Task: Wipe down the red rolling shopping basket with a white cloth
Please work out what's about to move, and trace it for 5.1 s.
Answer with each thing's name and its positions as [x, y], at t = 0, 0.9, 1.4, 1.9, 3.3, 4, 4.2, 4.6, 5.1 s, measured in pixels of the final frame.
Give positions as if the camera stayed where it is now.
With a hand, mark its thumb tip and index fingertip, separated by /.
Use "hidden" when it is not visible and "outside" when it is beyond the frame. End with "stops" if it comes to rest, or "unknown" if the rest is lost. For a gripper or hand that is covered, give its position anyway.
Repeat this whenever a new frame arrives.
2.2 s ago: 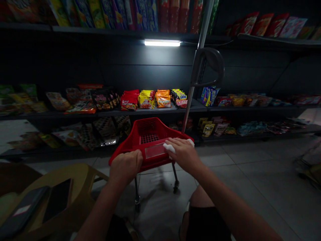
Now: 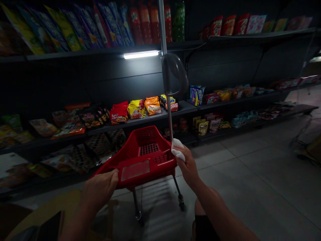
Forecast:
red rolling shopping basket: [145, 154] [142, 154] [140, 154] [138, 158] [135, 152] [139, 152] [140, 150] [141, 154] [145, 156]
white cloth: [178, 149] [169, 125] [167, 112] [164, 94] [151, 176] [161, 153] [161, 148] [156, 157] [153, 168]
right hand: [179, 156]/[176, 150] [176, 117]/[169, 117] unknown

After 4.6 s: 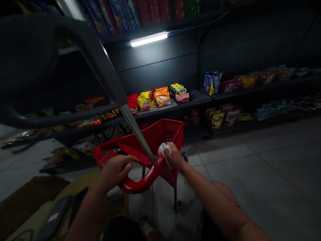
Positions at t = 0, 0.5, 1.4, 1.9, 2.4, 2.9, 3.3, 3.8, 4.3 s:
red rolling shopping basket: [148, 146] [153, 148] [157, 148] [156, 151] [157, 150] [154, 149] [154, 144] [156, 146] [155, 142]
white cloth: [164, 150] [160, 160] [165, 157] [190, 135] [178, 146] [178, 144] [156, 161] [154, 172] [164, 170]
left hand: [130, 163]/[136, 162] [139, 168]/[143, 164] [133, 169]/[133, 172] [134, 171]/[132, 176] [138, 169]/[138, 171] [139, 167]/[139, 170] [142, 163]/[140, 164] [137, 165]/[135, 160] [160, 151]/[160, 149]
right hand: [164, 151]/[162, 155] [154, 164]/[152, 159] [158, 169]/[156, 155] [191, 138]/[188, 134] [176, 152]/[178, 147] [178, 148]/[176, 143] [157, 168]/[155, 160] [155, 176]/[153, 169] [163, 173]/[161, 170]

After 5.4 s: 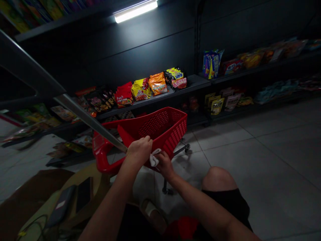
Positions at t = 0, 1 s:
red rolling shopping basket: [149, 134] [149, 143]
white cloth: [154, 158] [147, 168]
left hand: [148, 145]/[150, 146] [144, 153]/[144, 155]
right hand: [154, 163]/[153, 158] [150, 175]/[148, 163]

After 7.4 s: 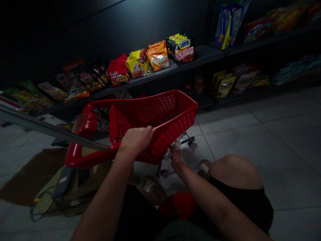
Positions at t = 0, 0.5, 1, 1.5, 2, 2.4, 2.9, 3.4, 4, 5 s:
red rolling shopping basket: [145, 125] [145, 126] [144, 124] [139, 127] [136, 128] [135, 125] [140, 127] [134, 129] [138, 123] [143, 116]
white cloth: [172, 149] [142, 159] [158, 142] [157, 131] [183, 123] [163, 134] [171, 150] [179, 142] [175, 146] [186, 132]
left hand: [154, 131]/[148, 133] [153, 132]/[148, 134] [154, 132]/[148, 134] [147, 137]/[144, 138] [137, 137]/[134, 139] [133, 138]/[129, 140] [137, 133]/[135, 137] [145, 144]/[140, 153] [147, 137]/[142, 144] [162, 140]/[159, 144]
right hand: [170, 149]/[172, 147] [143, 162]/[141, 153] [160, 139]/[157, 138] [167, 130]/[159, 127] [187, 127]/[182, 121] [171, 133]/[165, 130] [176, 154]/[172, 146] [184, 137]/[177, 140] [174, 153]/[175, 146] [186, 137]/[188, 131]

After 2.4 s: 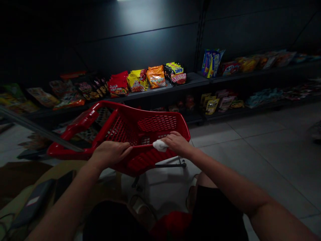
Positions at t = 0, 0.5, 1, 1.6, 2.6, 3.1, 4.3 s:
red rolling shopping basket: [134, 136] [138, 138] [133, 140] [137, 134] [142, 128] stops
white cloth: [160, 145] [167, 161] [174, 153] [171, 158] [181, 144] [183, 147] [176, 159]
left hand: [132, 148]/[126, 151] [136, 144]/[132, 148] [143, 155]/[136, 165] [144, 148]/[139, 155] [159, 152]/[155, 155] [159, 152]/[155, 156] [162, 151]/[157, 156]
right hand: [167, 145]/[162, 142] [172, 165]/[168, 157] [179, 149]/[173, 151] [170, 165]/[170, 158] [180, 150]/[182, 144] [181, 153]/[182, 148] [173, 162]/[175, 157]

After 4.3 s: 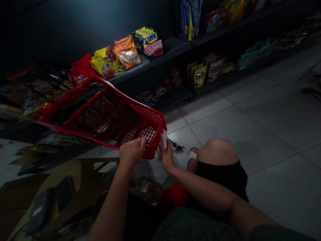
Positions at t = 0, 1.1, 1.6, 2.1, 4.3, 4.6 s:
red rolling shopping basket: [117, 121] [115, 124] [114, 124] [113, 124] [108, 130] [106, 130]
white cloth: [163, 142] [164, 142] [165, 139] [165, 135] hidden hidden
left hand: [144, 139]/[142, 145] [147, 142]/[143, 150] [147, 143]/[142, 151] [146, 144]/[142, 152] [146, 150]/[142, 158] [145, 146]/[142, 155]
right hand: [160, 145]/[162, 140] [163, 145]/[164, 140] [165, 138]/[166, 135] [167, 133]/[166, 133] unknown

